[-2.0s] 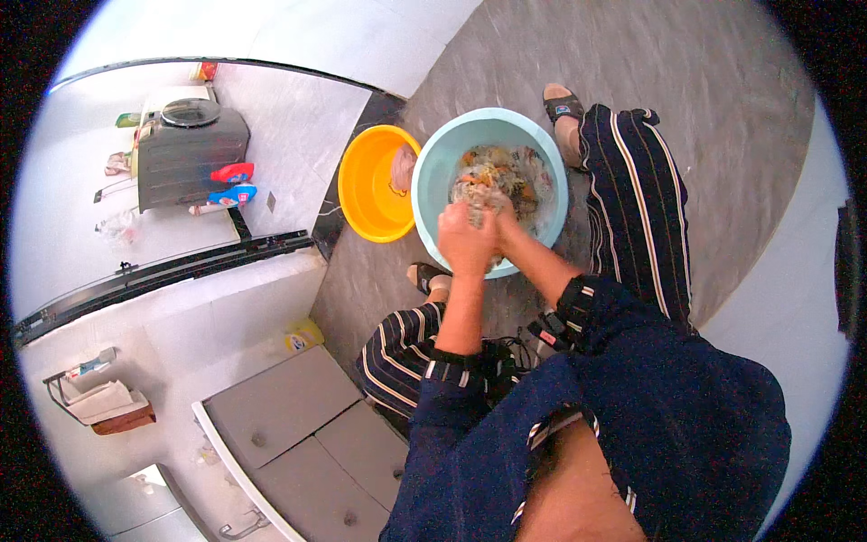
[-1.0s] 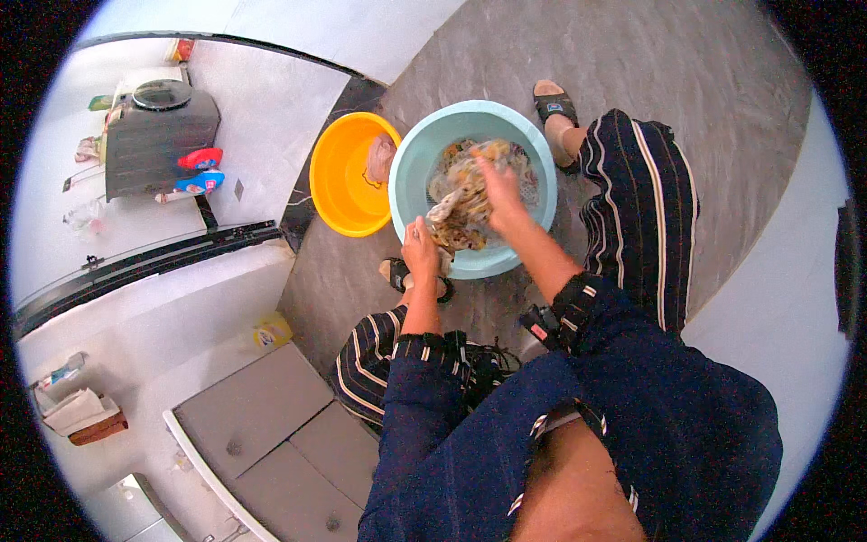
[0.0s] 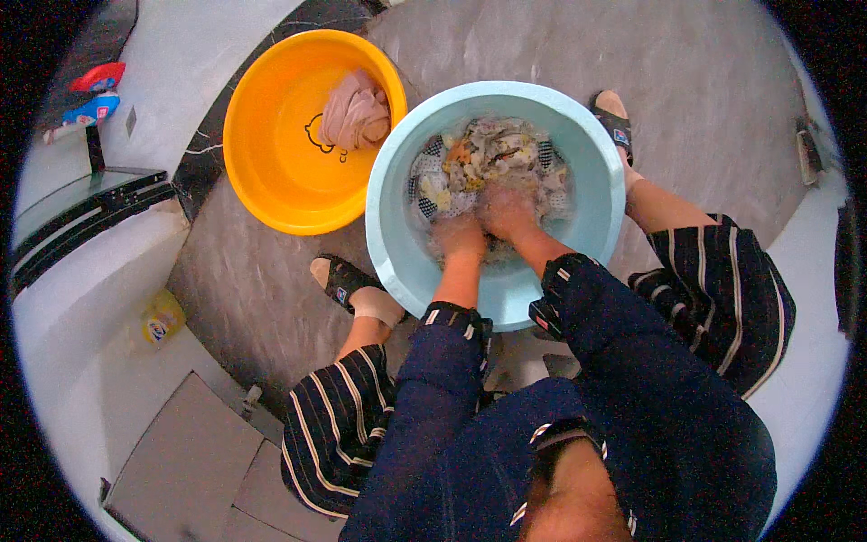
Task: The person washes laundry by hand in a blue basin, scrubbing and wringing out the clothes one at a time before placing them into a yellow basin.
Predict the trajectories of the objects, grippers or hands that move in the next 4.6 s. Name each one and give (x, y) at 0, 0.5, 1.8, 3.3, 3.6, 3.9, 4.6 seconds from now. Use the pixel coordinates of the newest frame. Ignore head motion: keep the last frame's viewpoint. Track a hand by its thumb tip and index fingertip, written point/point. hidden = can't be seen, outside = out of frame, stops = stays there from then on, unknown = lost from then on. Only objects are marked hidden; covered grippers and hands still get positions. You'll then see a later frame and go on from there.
patterned gray and yellow garment: (490, 171) (505, 197) (562, 284) (524, 265) (533, 258) (542, 269) (510, 258)
left hand: (477, 229)/(463, 212) (507, 273)/(489, 266) (544, 294)/(510, 299) (464, 298)/(451, 267) (517, 285)/(457, 239) (485, 291)/(476, 281) (483, 311)/(459, 309)
right hand: (483, 212)/(489, 184) (490, 222)/(480, 226) (515, 276)/(475, 277) (545, 258)/(514, 246) (454, 289)/(449, 253) (502, 308)/(483, 295) (481, 253)/(450, 261)

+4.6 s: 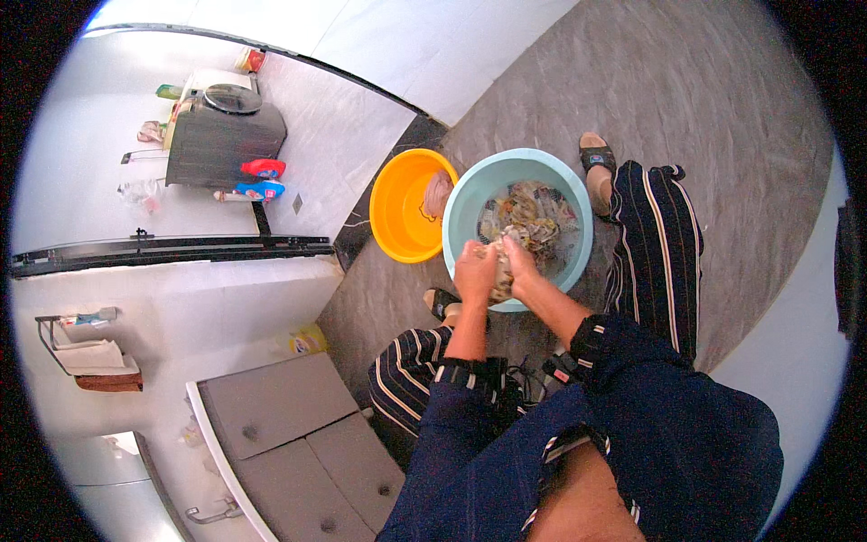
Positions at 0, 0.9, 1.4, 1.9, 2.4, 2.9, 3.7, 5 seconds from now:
patterned gray and yellow garment: (518, 230) (515, 228) (512, 232) (512, 234) (503, 241) (535, 224) (518, 231) (511, 229)
left hand: (496, 249)/(485, 251) (497, 243)/(490, 247) (489, 240)/(482, 247) (507, 233)/(480, 223) (485, 233)/(482, 224) (552, 242)/(531, 236) (492, 220)/(487, 230) (485, 229)/(481, 230)
right hand: (507, 235)/(496, 246) (507, 224)/(497, 232) (499, 223)/(492, 229) (476, 252)/(486, 240) (523, 210)/(511, 213) (538, 209)/(524, 211) (510, 221)/(499, 227) (508, 207)/(502, 206)

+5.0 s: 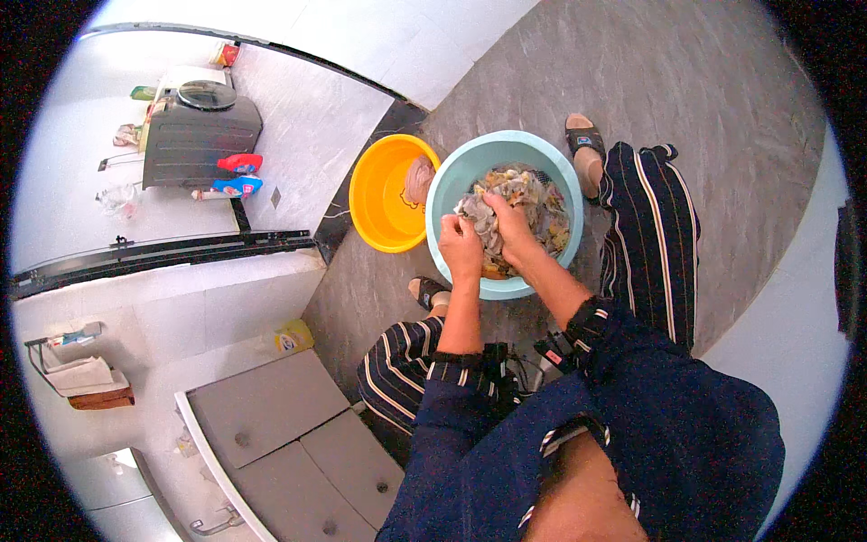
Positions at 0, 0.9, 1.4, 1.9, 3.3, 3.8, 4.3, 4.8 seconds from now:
patterned gray and yellow garment: (494, 220) (496, 223) (484, 232) (495, 220) (507, 234) (519, 235) (523, 230) (512, 233)
left hand: (467, 221)/(463, 222) (481, 221)/(473, 224) (450, 226)/(443, 223) (474, 221)/(454, 206) (484, 235)/(477, 230) (525, 244)/(509, 221) (509, 231)/(508, 222) (518, 233)/(510, 237)
right hand: (490, 196)/(484, 196) (497, 199)/(482, 203) (490, 191)/(478, 195) (489, 187)/(468, 186) (528, 183)/(528, 191) (516, 223)/(519, 206) (510, 208)/(515, 195) (505, 205)/(498, 223)

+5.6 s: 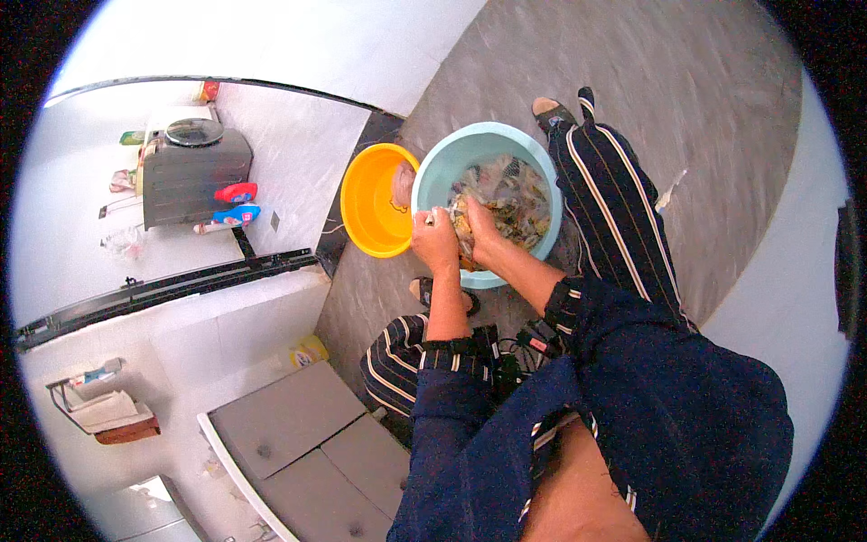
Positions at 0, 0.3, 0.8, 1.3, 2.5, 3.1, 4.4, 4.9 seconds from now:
patterned gray and yellow garment: (492, 220) (500, 218) (483, 211) (473, 210) (462, 221) (467, 229) (458, 242) (471, 222)
left hand: (436, 209)/(434, 217) (455, 218)/(450, 222) (472, 220)/(457, 209) (489, 234)/(477, 211) (452, 231)/(439, 222) (454, 230)/(442, 226) (442, 230)/(435, 233) (460, 224)/(450, 224)
right hand: (468, 194)/(452, 204) (470, 198)/(460, 208) (451, 190)/(461, 173) (477, 187)/(456, 189) (468, 191)/(454, 200) (469, 197)/(456, 212) (457, 205)/(454, 216) (466, 187)/(457, 199)

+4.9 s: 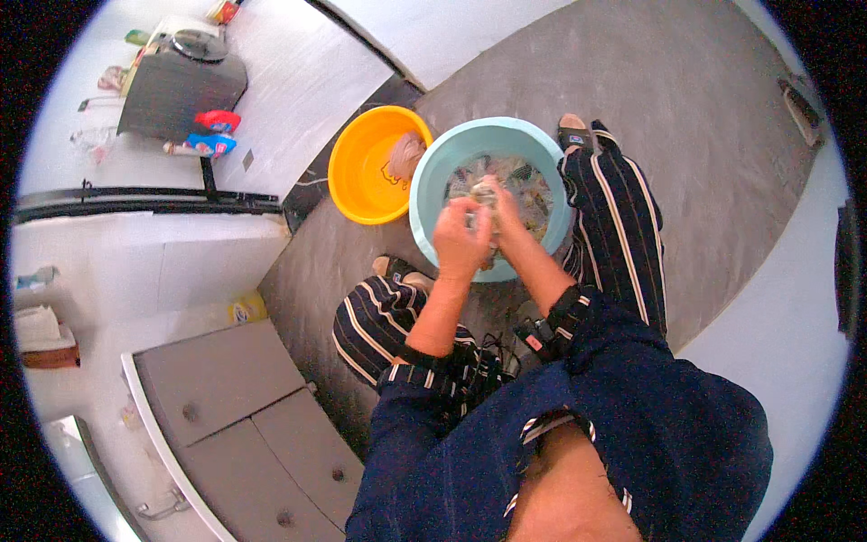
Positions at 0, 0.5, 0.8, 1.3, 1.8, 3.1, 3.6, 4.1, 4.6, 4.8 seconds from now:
patterned gray and yellow garment: (488, 211) (496, 205) (467, 228) (473, 205) (485, 203) (500, 220) (502, 221) (500, 224) (502, 218) (496, 232)
left hand: (484, 210)/(473, 206) (496, 216)/(488, 204) (448, 208)/(442, 205) (454, 214)/(438, 195) (484, 225)/(477, 203) (443, 203)/(446, 200) (488, 221)/(480, 217) (509, 244)/(498, 234) (502, 218)/(488, 206) (474, 214)/(460, 215)
right hand: (489, 176)/(473, 186) (505, 174)/(493, 185) (474, 184)/(466, 190) (479, 170)/(474, 173) (485, 175)/(472, 182) (464, 189)/(464, 194) (468, 192)/(469, 200) (488, 194)/(482, 204) (490, 178)/(474, 194) (474, 196)/(459, 208)

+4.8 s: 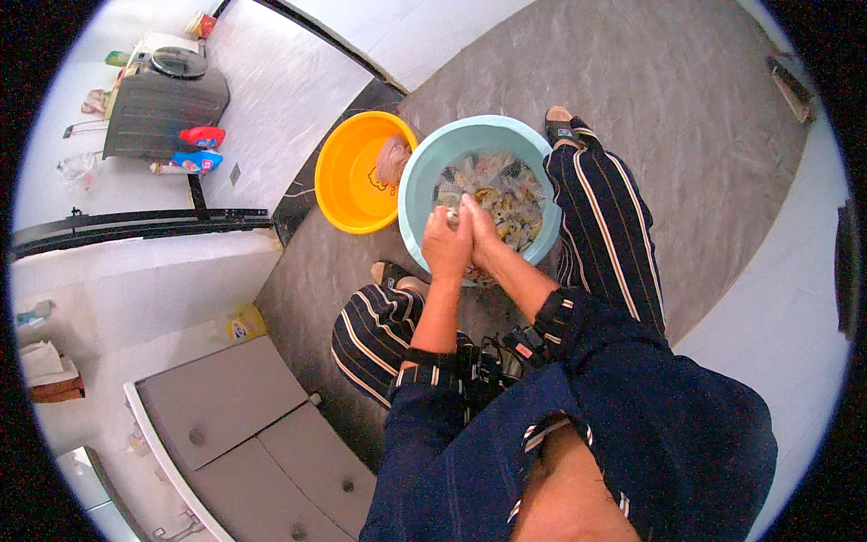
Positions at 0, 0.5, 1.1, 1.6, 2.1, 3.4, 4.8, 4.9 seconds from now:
patterned gray and yellow garment: (497, 225) (500, 217) (492, 216) (488, 220) (494, 216) (493, 212) (466, 202) (463, 216)
left hand: (474, 208)/(460, 209) (454, 200)/(444, 202) (456, 206)/(446, 208) (447, 206)/(441, 212) (468, 204)/(453, 200) (488, 196)/(484, 205) (445, 186)/(433, 184) (430, 179)/(423, 183)
right hand: (473, 188)/(458, 201) (453, 203)/(444, 195) (456, 200)/(444, 192) (453, 211)/(446, 208) (519, 177)/(530, 164) (481, 182)/(472, 189) (438, 137)/(429, 161) (435, 149)/(421, 171)

